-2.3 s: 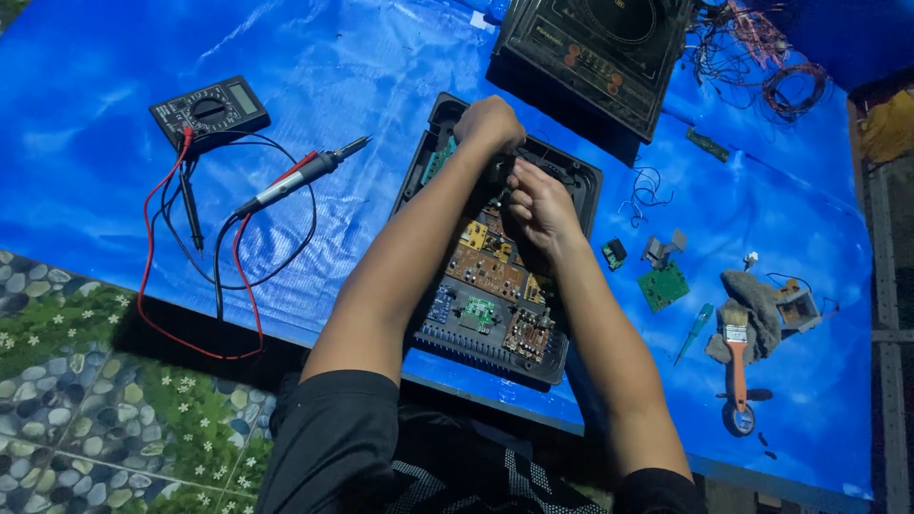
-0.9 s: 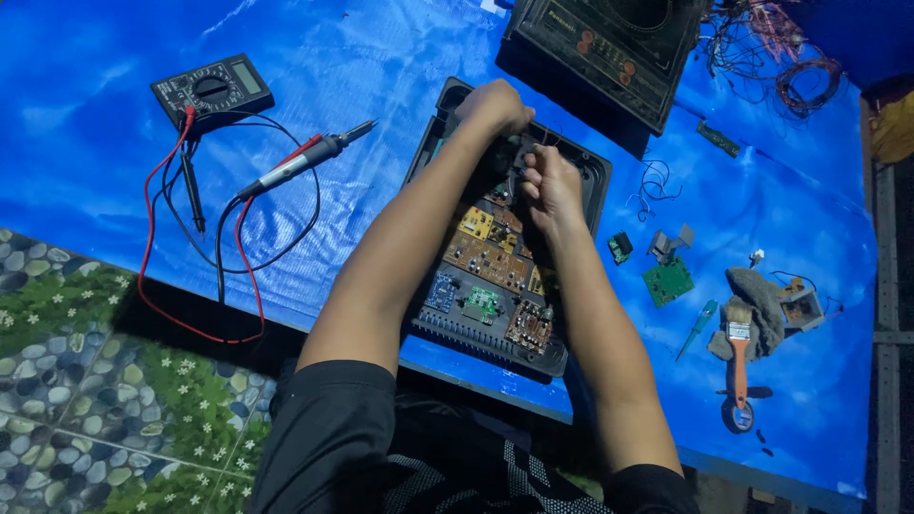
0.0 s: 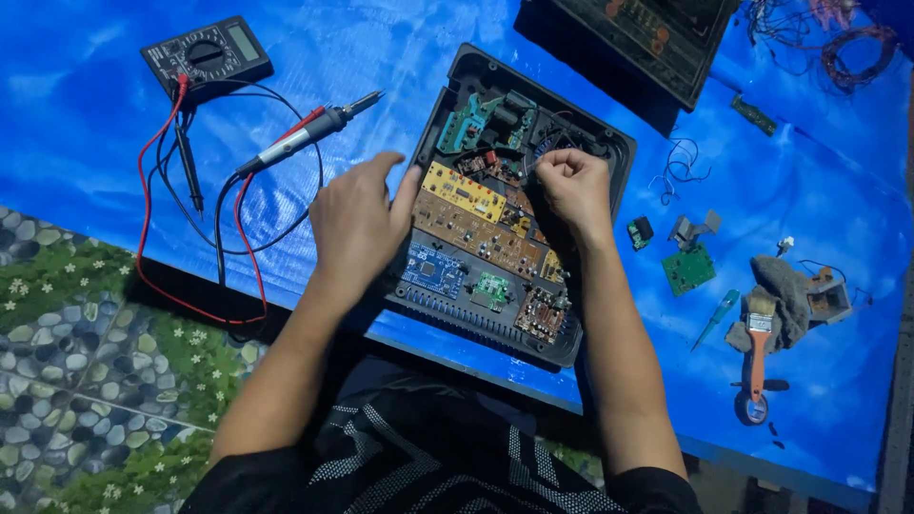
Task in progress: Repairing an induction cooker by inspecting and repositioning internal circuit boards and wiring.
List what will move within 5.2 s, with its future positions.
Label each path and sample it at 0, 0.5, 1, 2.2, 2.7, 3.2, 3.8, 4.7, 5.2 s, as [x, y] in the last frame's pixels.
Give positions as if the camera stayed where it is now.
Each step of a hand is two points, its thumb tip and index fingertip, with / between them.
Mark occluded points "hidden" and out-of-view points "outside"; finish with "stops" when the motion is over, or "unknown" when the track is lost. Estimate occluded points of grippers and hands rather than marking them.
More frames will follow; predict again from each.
left hand: [413, 173]/[402, 164] [432, 232]/[442, 208] [496, 208]/[487, 180] [495, 196]/[495, 177] [492, 219]/[490, 181] [499, 204]/[495, 188] [502, 206]/[493, 191] [506, 205]/[496, 186] [500, 211]/[494, 196]

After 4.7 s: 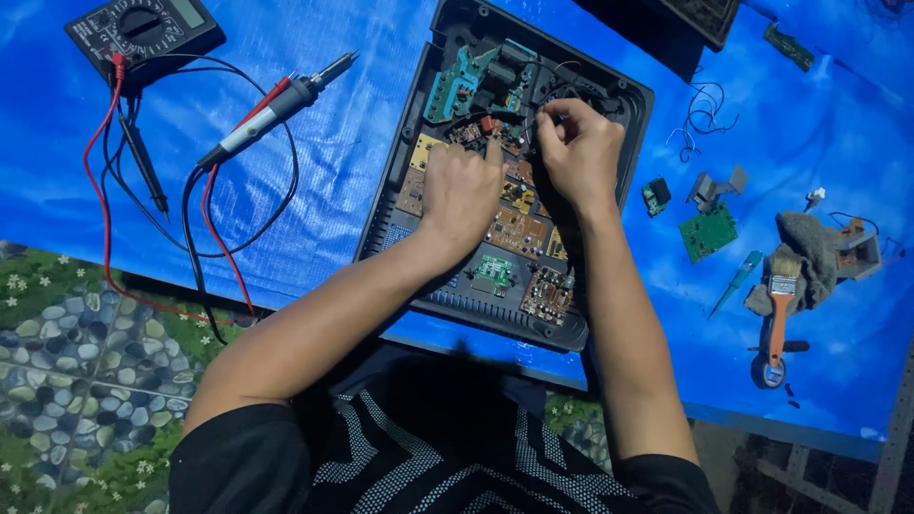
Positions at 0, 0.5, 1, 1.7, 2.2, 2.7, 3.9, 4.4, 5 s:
left hand: [501, 164]/[490, 142] [495, 170]/[488, 152] [497, 169]/[494, 148] [491, 171]/[495, 152] [490, 174]/[501, 147] [488, 180]/[500, 150] [491, 185]/[490, 170] [499, 197]/[494, 156] [490, 180]/[492, 162]
right hand: [548, 117]/[544, 113] [540, 123]/[537, 118] [539, 125]/[536, 118] [551, 123]/[552, 118] [548, 121]/[547, 118] [547, 118]/[546, 115] [536, 120]/[535, 116] [537, 125]/[535, 125] [535, 133]/[533, 131]

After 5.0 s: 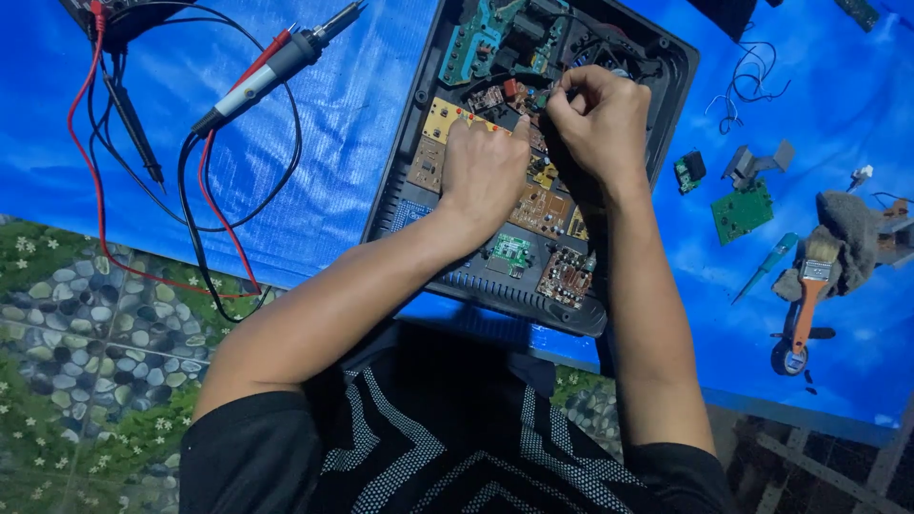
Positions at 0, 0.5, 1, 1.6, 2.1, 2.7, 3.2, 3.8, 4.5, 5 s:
short thin pale wire: [548, 93] [548, 91] [547, 90] [543, 86] [539, 63] [543, 48] [573, 70] [586, 151] [511, 244] [524, 285]
left hand: [508, 147]/[511, 126] [512, 158]/[513, 123] [510, 156]/[515, 123] [509, 148]/[510, 127] [510, 156]/[514, 125] [528, 135]/[515, 93] [516, 134]/[502, 113] [540, 135]/[536, 87] [522, 185]/[523, 209] [421, 156]/[453, 189]
right hand: [563, 94]/[560, 92] [558, 94]/[557, 92] [558, 94]/[556, 89] [558, 89]/[558, 90] [546, 72]/[553, 68] [551, 50]/[554, 52] [586, 75]/[582, 84] [593, 157]/[593, 159] [517, 253]/[515, 249] [535, 291]/[531, 294]

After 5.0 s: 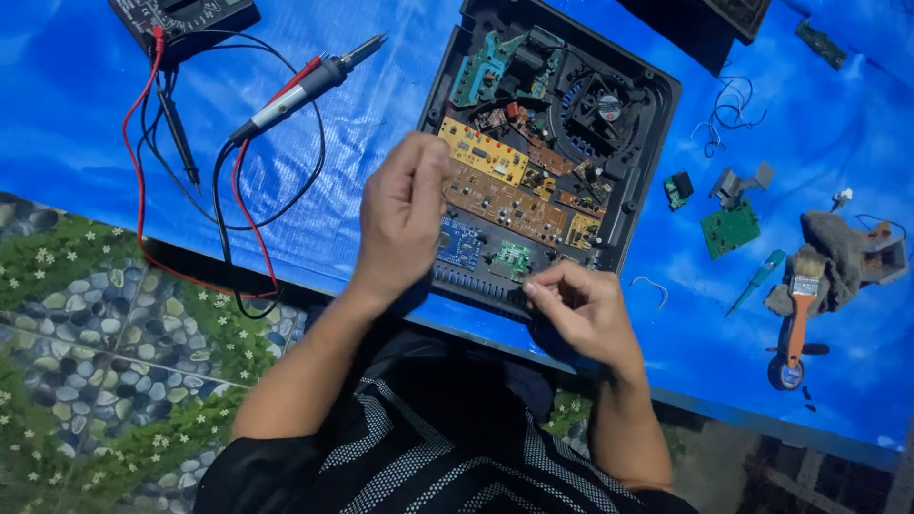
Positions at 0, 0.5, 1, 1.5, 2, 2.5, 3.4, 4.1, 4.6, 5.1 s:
short thin pale wire: [520, 283] [536, 254] [606, 211] [618, 67] [608, 29] [601, 32] stops
thin red and black fan wire: [550, 151] [550, 151] [550, 151] [587, 67] outside outside stops
left hand: [425, 151]/[452, 181] [523, 256]/[508, 295] [509, 266]/[494, 305] [544, 106]/[538, 95] outside [570, 13]/[568, 10] [571, 14]/[568, 12] [572, 21]/[571, 11] stops
right hand: [530, 288]/[527, 290] [545, 251]/[544, 248] [619, 211]/[617, 214] [634, 70]/[632, 59] [619, 39]/[623, 24] [612, 40]/[615, 27] stops

